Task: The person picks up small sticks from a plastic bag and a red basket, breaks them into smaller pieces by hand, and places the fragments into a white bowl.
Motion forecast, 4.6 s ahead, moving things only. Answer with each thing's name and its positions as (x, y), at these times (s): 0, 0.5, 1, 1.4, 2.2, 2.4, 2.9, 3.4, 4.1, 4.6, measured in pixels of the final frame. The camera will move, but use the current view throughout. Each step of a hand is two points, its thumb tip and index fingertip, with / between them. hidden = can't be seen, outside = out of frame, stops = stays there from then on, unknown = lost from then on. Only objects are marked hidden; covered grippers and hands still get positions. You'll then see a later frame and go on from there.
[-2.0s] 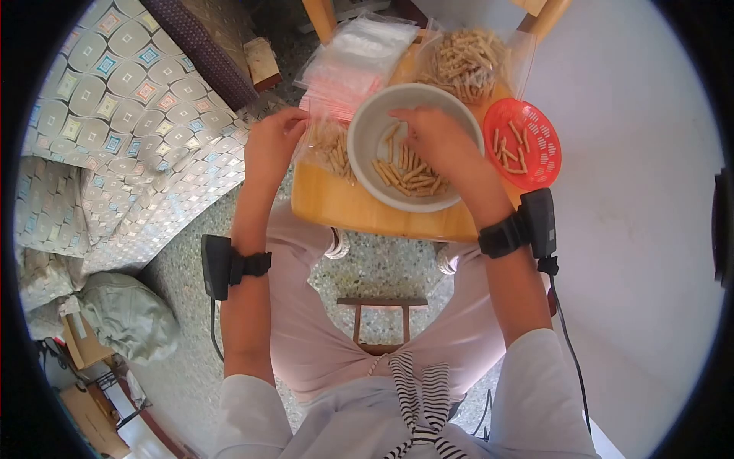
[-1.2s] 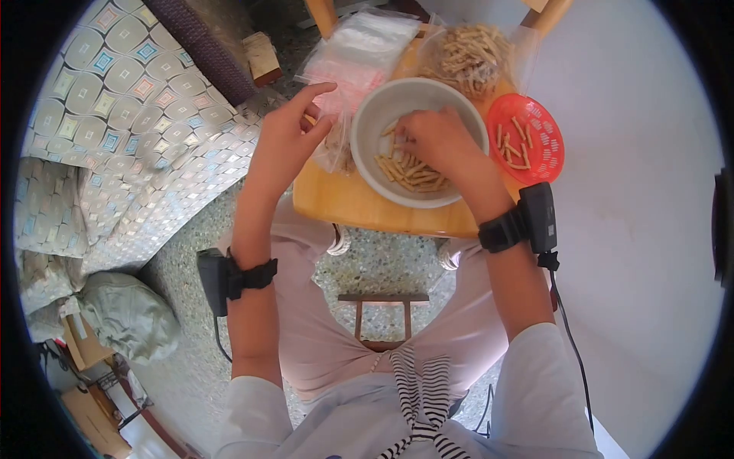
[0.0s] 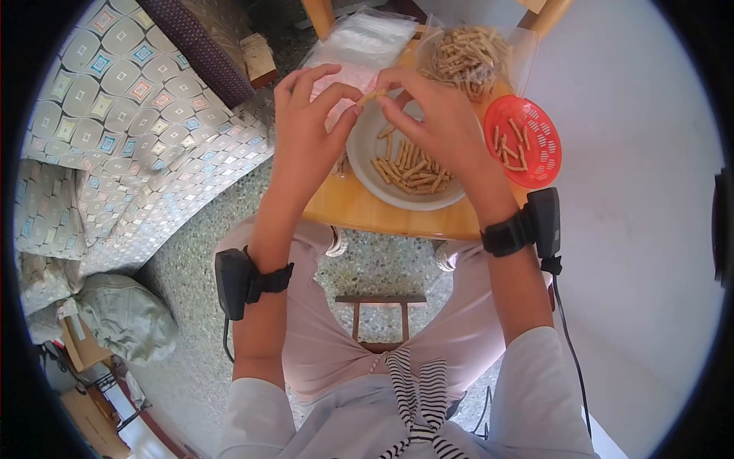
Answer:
small tan stick: (369, 98) (368, 93) (365, 95) (369, 98) (330, 112) (330, 112) hidden hidden hidden hidden
small tan stick: (387, 132) (387, 132) (387, 132) (391, 126) (399, 116) (400, 115) (387, 96) (364, 102) (435, 124) (427, 100)
left hand: (356, 112)/(356, 99) (351, 109)/(343, 89) (358, 109)/(353, 93) (364, 115)/(358, 98) (315, 115)/(318, 91) (312, 116)/(306, 77) (322, 98)/(313, 61) (358, 119)/(354, 105) (413, 138)/(415, 125) (403, 105)/(406, 91)
right hand: (379, 107)/(382, 90) (383, 102)/(390, 88) (371, 113)/(378, 102) (364, 121)/(367, 110) (401, 133)/(397, 133) (396, 120)/(399, 117) (384, 105)/(387, 97) (372, 113)/(371, 99) (448, 136)/(448, 130) (434, 115)/(435, 102)

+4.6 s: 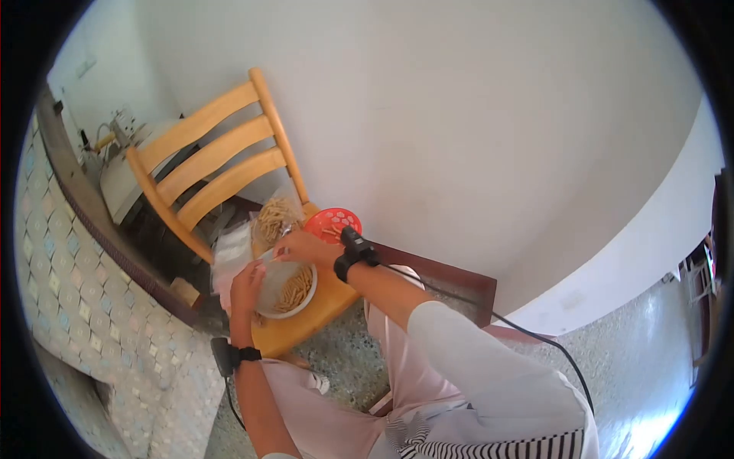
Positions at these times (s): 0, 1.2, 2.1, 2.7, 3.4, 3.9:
small tan stick: (270, 259) (246, 257) (252, 255) hidden hidden hidden
left hand: (262, 270)/(261, 262) (244, 264)/(249, 258) (254, 263)/(250, 257) (213, 284)/(212, 281) (231, 293)/(232, 292) (243, 276)/(243, 274)
right hand: (276, 263)/(274, 257) (248, 260)/(245, 249) (260, 256)/(256, 247) (269, 275)/(257, 264) (291, 299)/(286, 300) (280, 290)/(280, 290)

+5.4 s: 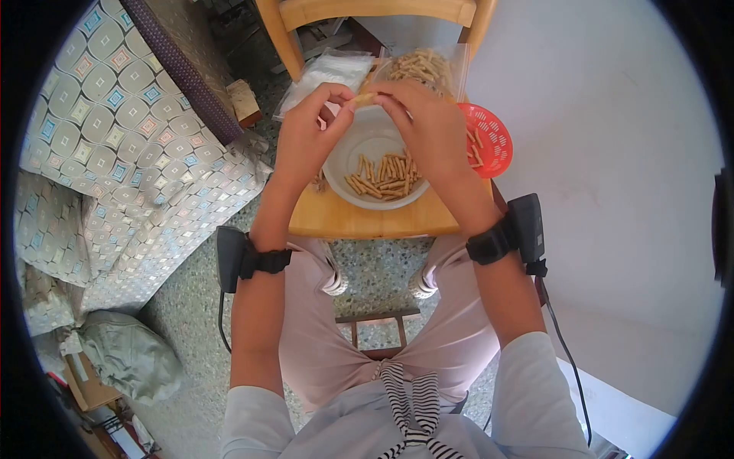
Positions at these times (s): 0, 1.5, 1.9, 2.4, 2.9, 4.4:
small tan stick: (364, 99) hidden (324, 135) (324, 135) hidden hidden
small clear zip bag of sticks: (319, 179) (309, 167) (325, 173) stops
left hand: (351, 109)/(347, 97) (305, 147)/(307, 137) (309, 137)/(315, 124) (324, 138)/(325, 121) (349, 142)/(353, 129) (358, 153)/(358, 141)
right hand: (379, 103)/(378, 94) (369, 193)/(368, 180) (368, 178)/(373, 176) (358, 160)/(361, 157) (361, 131)/(363, 125) (361, 145)/(364, 138)

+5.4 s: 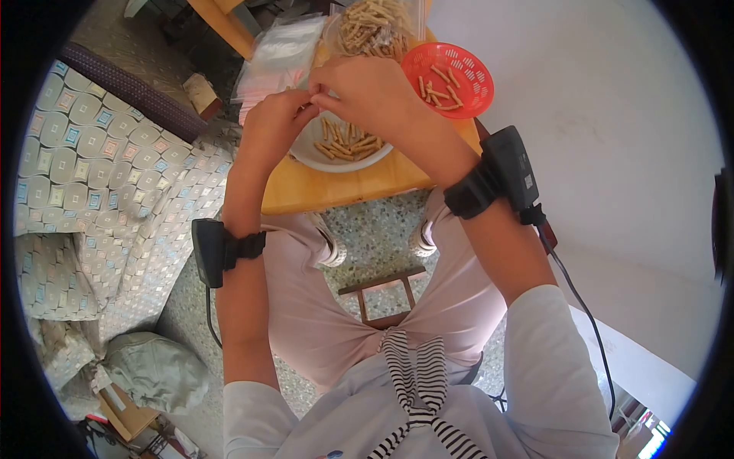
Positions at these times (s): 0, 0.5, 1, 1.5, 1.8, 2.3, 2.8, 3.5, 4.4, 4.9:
small tan stick: (312, 100) (321, 87) (308, 77) (299, 72) (297, 79) (295, 84) (282, 114) hidden hidden hidden
left hand: (323, 109)/(316, 103) (315, 89)/(311, 79) (303, 78)/(300, 72) (298, 84)/(296, 69) (304, 89)/(305, 72) (291, 114)/(275, 86) (259, 104)/(255, 84) (266, 93)/(263, 73) (317, 110)/(318, 92) (310, 107)/(306, 98)
right hand: (316, 99)/(319, 91) (328, 89)/(335, 86) (320, 84)/(319, 81) (305, 74)/(306, 64) (299, 85)/(302, 76) (305, 91)/(308, 82) (286, 107)/(279, 96) (359, 136)/(350, 137) (330, 108)/(336, 106) (330, 110)/(330, 101)

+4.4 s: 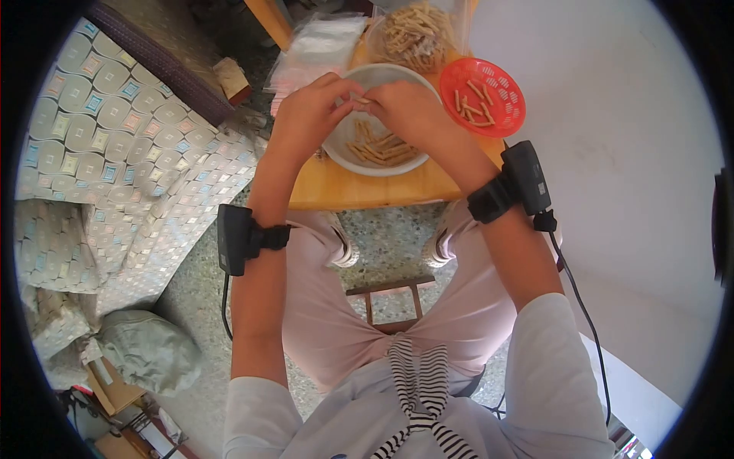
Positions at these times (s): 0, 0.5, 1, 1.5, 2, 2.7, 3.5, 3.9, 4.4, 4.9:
small tan stick: (360, 101) (355, 100) (356, 80) (362, 67) (364, 65) (362, 65) (362, 66) (349, 81) (314, 106) hidden
small clear zip bag of sticks: (317, 136) (317, 136) (317, 136) (317, 136) (317, 136) (317, 136) (317, 136) (310, 127) (306, 125) (305, 122)
left hand: (355, 110)/(358, 93) (349, 107)/(346, 97) (360, 90)/(352, 79) (352, 83)/(343, 75) (354, 78)/(342, 68) (360, 78)/(353, 66) (331, 70)/(329, 61) (304, 95)/(282, 65) (307, 83)/(279, 55) (310, 76)/(296, 53)
right hand: (367, 110)/(372, 108) (367, 112)/(367, 103) (357, 92)/(353, 80) (367, 73)/(372, 59) (379, 71)/(375, 64) (370, 63)/(374, 61) (385, 76)/(388, 75) (356, 90)/(357, 84) (341, 132)/(313, 102) (378, 119)/(371, 106)

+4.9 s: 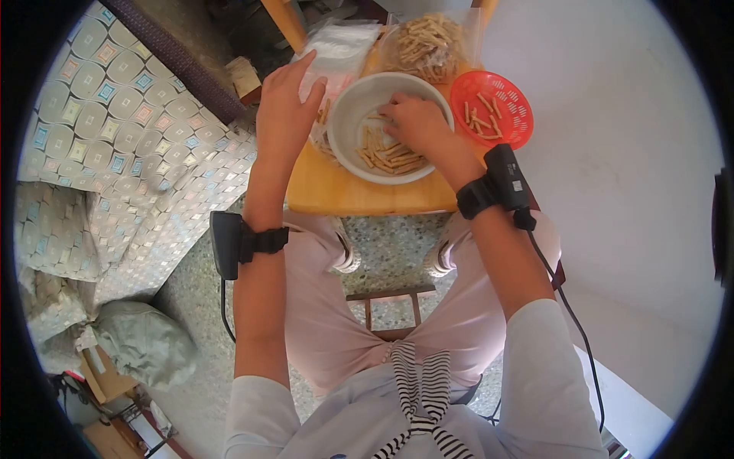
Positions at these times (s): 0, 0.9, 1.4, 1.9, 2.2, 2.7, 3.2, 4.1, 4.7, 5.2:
small tan stick: (377, 117) (371, 74) (355, 85) (363, 79) (368, 84) (314, 115) hidden hidden hidden hidden
small tan stick: hidden hidden hidden hidden hidden hidden hidden (341, 101) (363, 75) (369, 79)
left hand: (323, 81)/(311, 57) (357, 77)/(352, 60) (367, 91)/(370, 74) (345, 91)/(355, 68) (367, 98)/(367, 81) (309, 99)/(299, 98) (299, 85)/(301, 70) (360, 108)/(359, 90) (348, 91)/(352, 78) (359, 91)/(361, 77)
right hand: (387, 127)/(381, 113) (377, 82)/(377, 28) (356, 95)/(347, 41) (376, 86)/(378, 80) (371, 102)/(369, 90) (378, 164)/(368, 147) (383, 144)/(378, 141) (356, 104)/(346, 96) (375, 82)/(372, 71) (380, 87)/(382, 81)

